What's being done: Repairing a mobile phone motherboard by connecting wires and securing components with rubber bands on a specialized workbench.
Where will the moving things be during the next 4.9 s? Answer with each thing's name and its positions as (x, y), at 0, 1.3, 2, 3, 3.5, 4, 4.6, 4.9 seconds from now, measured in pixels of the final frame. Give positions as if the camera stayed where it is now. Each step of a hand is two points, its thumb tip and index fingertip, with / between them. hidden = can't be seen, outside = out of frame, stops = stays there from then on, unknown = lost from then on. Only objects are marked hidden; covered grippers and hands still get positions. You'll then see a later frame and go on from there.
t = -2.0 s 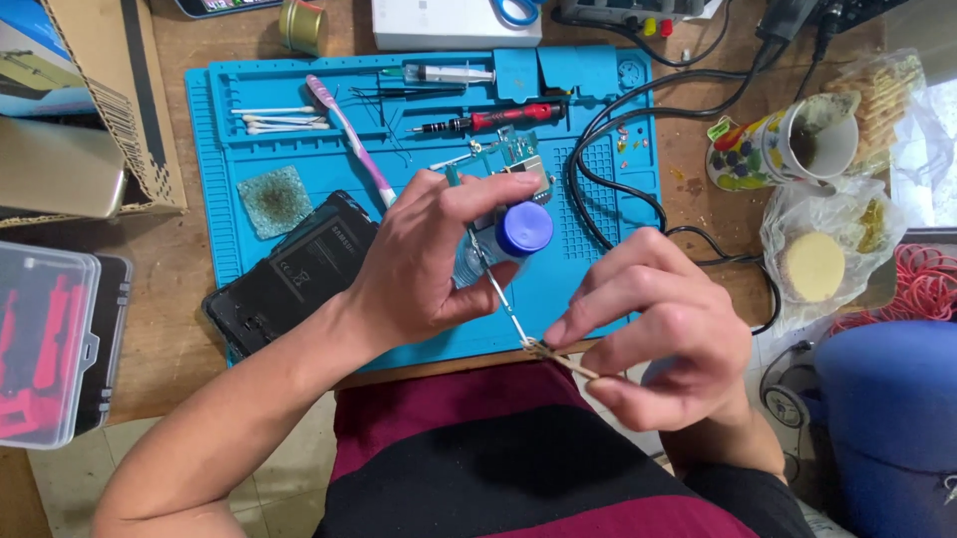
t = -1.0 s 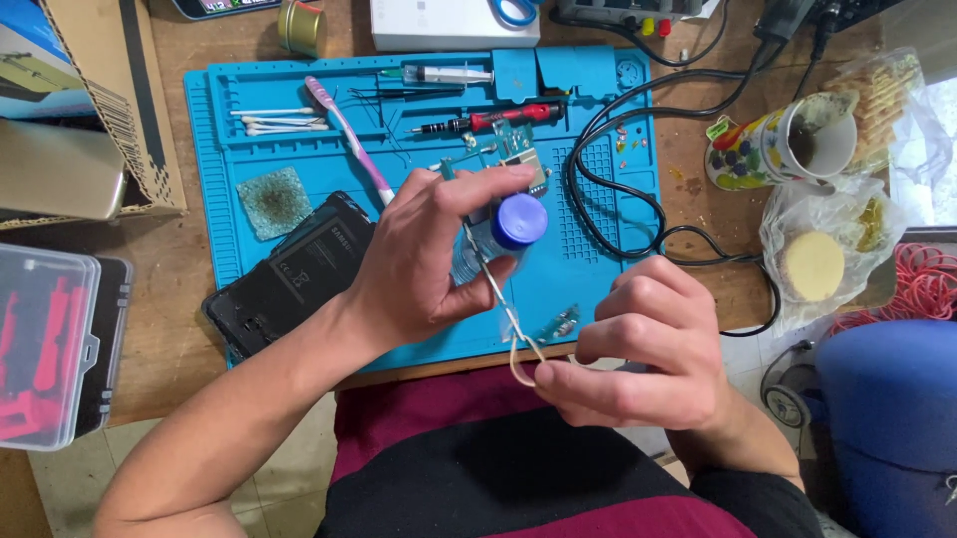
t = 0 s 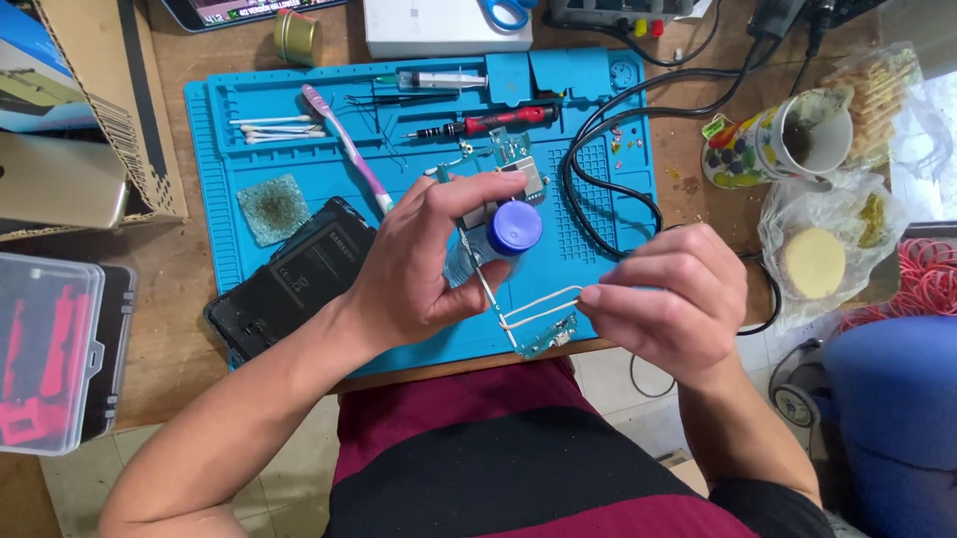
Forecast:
small clear bottle with blue cap: (501, 239) (498, 256) (467, 263) (452, 253) (445, 264) (451, 281) (464, 290) (459, 267)
green phone motherboard: (502, 175) (494, 206) (489, 226) (481, 231) (486, 251) (497, 282) (516, 276) (516, 251)
tan rubber band: (541, 306) (618, 248) (519, 341) (515, 320) (521, 329) (545, 298) (575, 261) (624, 235)
left hand: (510, 274)/(510, 190) (507, 285)/(466, 151) (441, 267)/(419, 153) (455, 283)/(426, 218) (456, 288)/(430, 206) (468, 323)/(466, 226) (498, 315)/(480, 253) (488, 296)/(467, 215)
right hand: (584, 303)/(590, 287) (661, 241)/(666, 234) (523, 312)/(531, 277) (498, 307)/(521, 282) (529, 312)/(533, 232) (538, 319)/(539, 243) (600, 278)/(598, 232) (654, 249)/(664, 202)

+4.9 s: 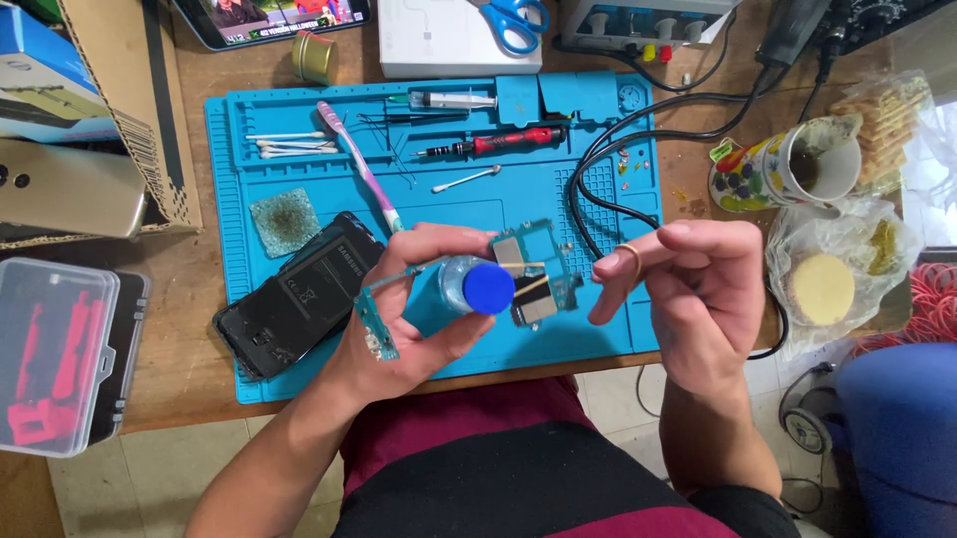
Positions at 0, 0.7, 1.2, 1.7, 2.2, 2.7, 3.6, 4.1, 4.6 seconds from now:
small clear bottle with blue cap: (467, 288) (475, 295) (458, 305) (450, 313) (453, 314) (462, 304) (482, 300) stops
green phone motherboard: (523, 275) (513, 265) (501, 272) (488, 284) (494, 287) (505, 283) (517, 263) (519, 260) (511, 258)
tan rubber band: (631, 262) (572, 301) (573, 248) (532, 264) (536, 270) (554, 274) (608, 222) (617, 243) (593, 301)
left hand: (494, 319)/(476, 238) (502, 336)/(435, 263) (416, 312)/(446, 276) (422, 284)/(397, 255) (426, 285)/(404, 257) (426, 302)/(423, 272) (484, 330)/(445, 250) (483, 340)/(434, 246) (456, 356)/(407, 315)
right hand: (661, 277)/(672, 231) (551, 371)/(640, 255) (573, 252)/(568, 213) (535, 255)/(557, 214) (534, 260)/(558, 221) (553, 261)/(561, 230) (616, 219)/(640, 214) (624, 265)/(664, 235) (580, 329)/(644, 298)

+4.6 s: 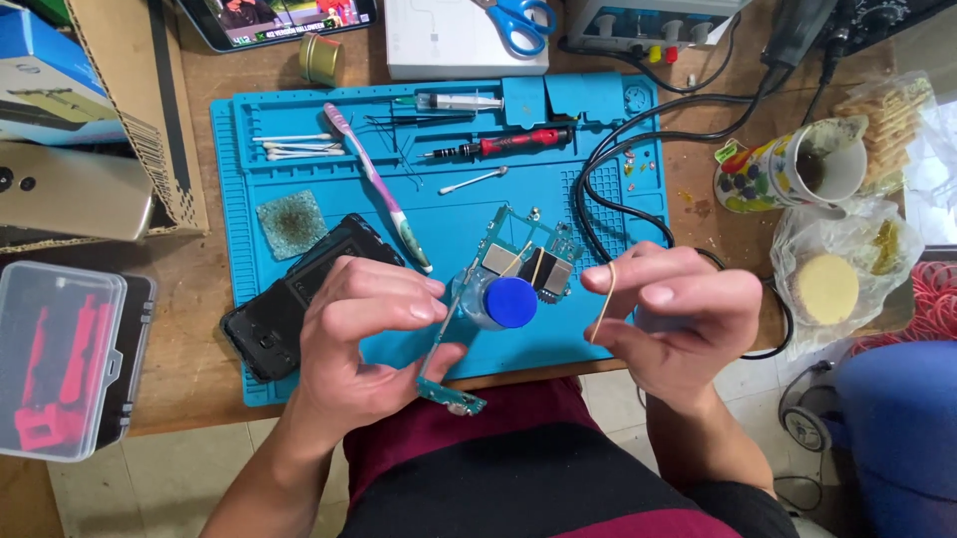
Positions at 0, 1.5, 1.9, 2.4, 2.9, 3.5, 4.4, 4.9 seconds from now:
small clear bottle with blue cap: (496, 300) (505, 318) (480, 313) (479, 312) (503, 316) (510, 319) (529, 308) (505, 311)
green phone motherboard: (522, 259) (516, 270) (490, 263) (495, 261) (507, 265) (499, 252) (517, 250) (490, 260)
tan rubber band: (604, 302) (611, 296) (611, 291) (637, 240) (546, 336) (491, 305) (519, 291) (647, 300)
left hand: (468, 357)/(419, 316) (518, 350)/(458, 245) (497, 357)/(426, 245) (485, 342)/(455, 273) (509, 339)/(477, 303) (498, 344)/(487, 312) (519, 330)/(499, 310) (506, 339)/(480, 319)
right hand: (591, 330)/(656, 298) (589, 360)/(653, 265) (610, 305)/(600, 292) (634, 259)/(625, 257) (534, 379)/(545, 304) (485, 346)/(504, 289) (569, 292)/(518, 276) (648, 347)/(634, 318)

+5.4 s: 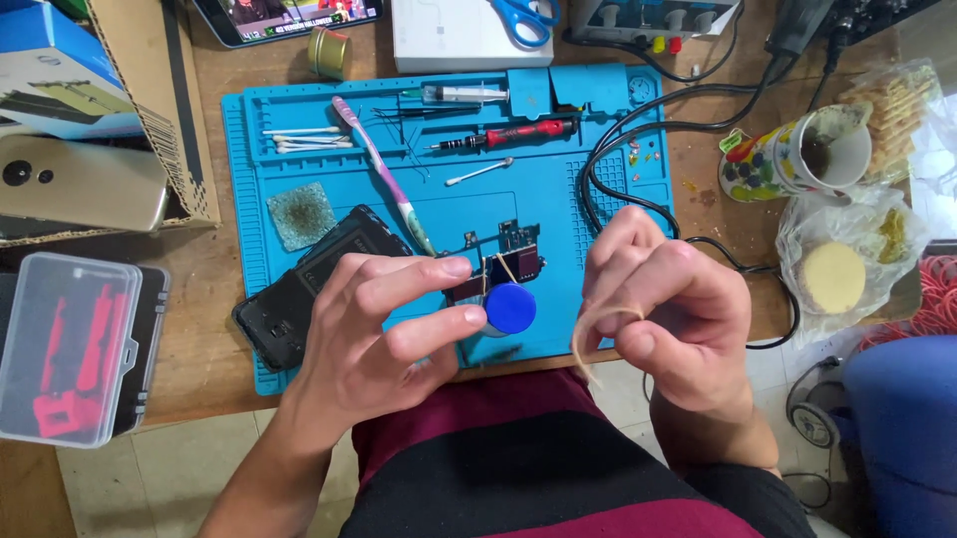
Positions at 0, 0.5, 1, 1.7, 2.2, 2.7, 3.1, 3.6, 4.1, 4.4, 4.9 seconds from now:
tan rubber band: (592, 332) (552, 361) (565, 403) (522, 419) (496, 428) (556, 443) (569, 429) (546, 408) (538, 412) (524, 380) (546, 352)
left hand: (436, 302)/(473, 315) (512, 382)/(522, 423) (457, 466)/(448, 472) (519, 444)/(543, 419) (470, 416)/(468, 449) (479, 466)/(491, 435) (537, 472)/(594, 473) (541, 423)/(531, 399) (531, 415)/(515, 404) (502, 401)/(473, 400) (438, 344)/(432, 339)
right hand: (623, 334)/(619, 331) (557, 398)/(554, 385) (690, 320)/(666, 345) (523, 473)/(560, 423) (576, 468)/(536, 406) (658, 497)/(609, 472) (637, 408)/(620, 376) (559, 442)/(536, 422) (565, 441)/(559, 428) (562, 378)/(582, 372) (555, 362)/(527, 350)

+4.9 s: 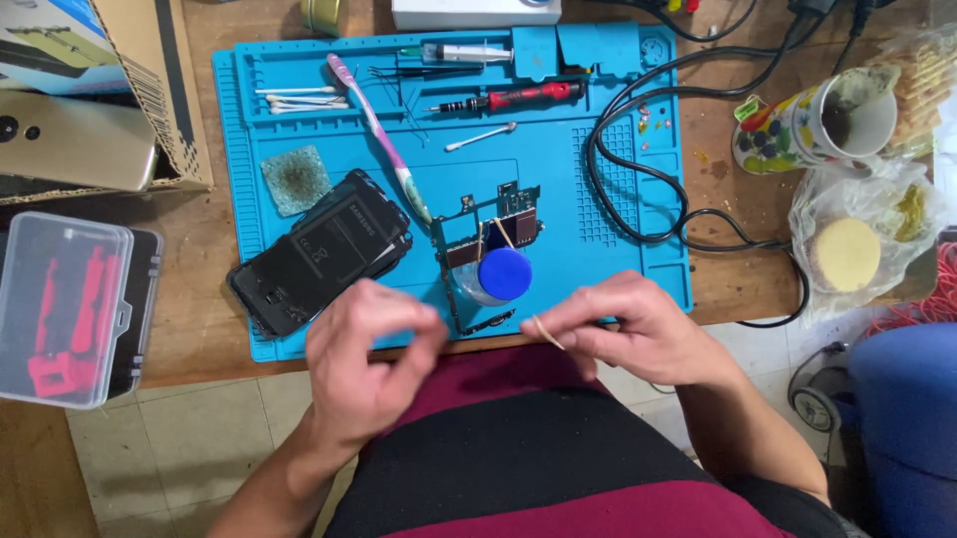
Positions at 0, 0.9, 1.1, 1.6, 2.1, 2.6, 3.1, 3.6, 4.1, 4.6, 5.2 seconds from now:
small clear bottle with blue cap: (493, 278) (505, 282) (505, 282) (501, 283) (499, 276) (501, 295) (508, 264) (502, 248) (488, 253) stops
green phone motherboard: (486, 232) (486, 244) (488, 243) (483, 242) (479, 236) (470, 265) (490, 206) (501, 186) (489, 188) stops
tan rubber band: (547, 333) (504, 332) (518, 327) (503, 352) (480, 352) (498, 323) (537, 267) (511, 253) (525, 247) (495, 235) (526, 221)
left hand: (436, 322)/(429, 317) (486, 336)/(479, 325) (474, 339)/(469, 332) (471, 340)/(467, 332) (467, 344)/(453, 302) (444, 333)/(421, 310) (515, 318)/(471, 247) (524, 268)/(474, 213) (515, 266)/(476, 218) (515, 295)/(489, 227) (523, 284)/(491, 226)
right hand: (557, 343)/(527, 331) (512, 347)/(521, 312) (536, 358)/(544, 296) (517, 361)/(525, 366) (483, 382)/(454, 406) (539, 372)/(483, 356) (569, 256)/(563, 265) (563, 253)/(565, 246) (592, 204)/(594, 182) (529, 195)/(569, 187) (547, 213)/(586, 194)

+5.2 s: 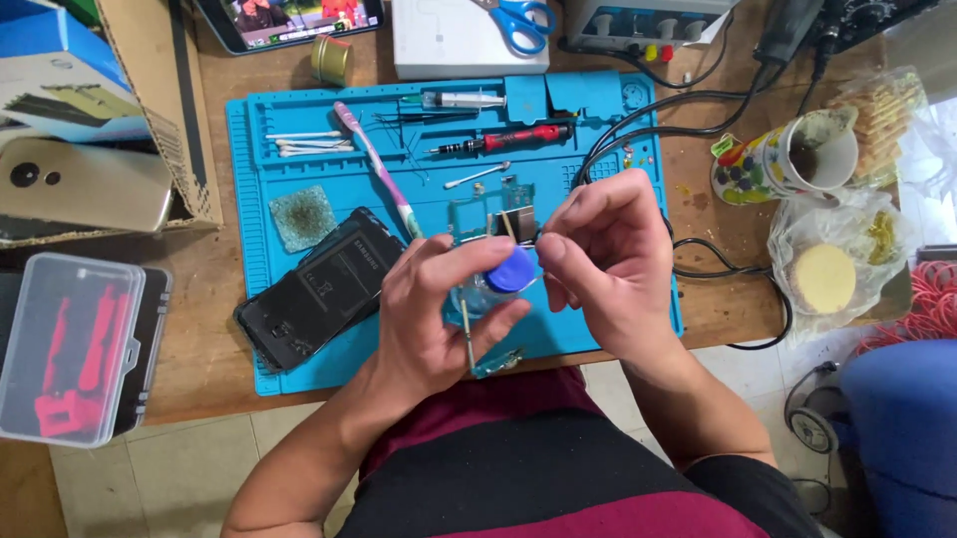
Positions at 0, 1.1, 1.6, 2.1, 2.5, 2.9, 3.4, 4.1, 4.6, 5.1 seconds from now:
small clear bottle with blue cap: (496, 279) (484, 261) (495, 277) (498, 276) (491, 266) (504, 262) (514, 272) (510, 264) (510, 270) (503, 269)
green phone motherboard: (495, 221) (495, 207) (504, 214) (520, 217) (516, 214) (527, 216) (524, 227) (507, 220) (525, 224) (531, 231)
tan rubber band: (528, 247) (535, 277) (515, 297) (491, 321) (498, 299) (538, 283) (545, 281) hidden hidden (511, 287)
left hand: (525, 305)/(495, 252) (507, 281)/(483, 225) (529, 314)/(504, 238) (535, 298)/(516, 242) (525, 279)/(505, 212) (526, 285)/(514, 209) (521, 309)/(500, 199) (535, 290)/(531, 289) (522, 280)/(510, 298) (488, 294)/(469, 283)
right hand: (548, 239)/(582, 222) (580, 277)/(538, 291) (522, 319)/(528, 314) (507, 325)/(495, 331) (537, 320)/(521, 303) (604, 296)/(543, 288) (572, 313)/(557, 296) (566, 300)/(567, 292) (551, 317)/(527, 320) (535, 286)/(550, 278)

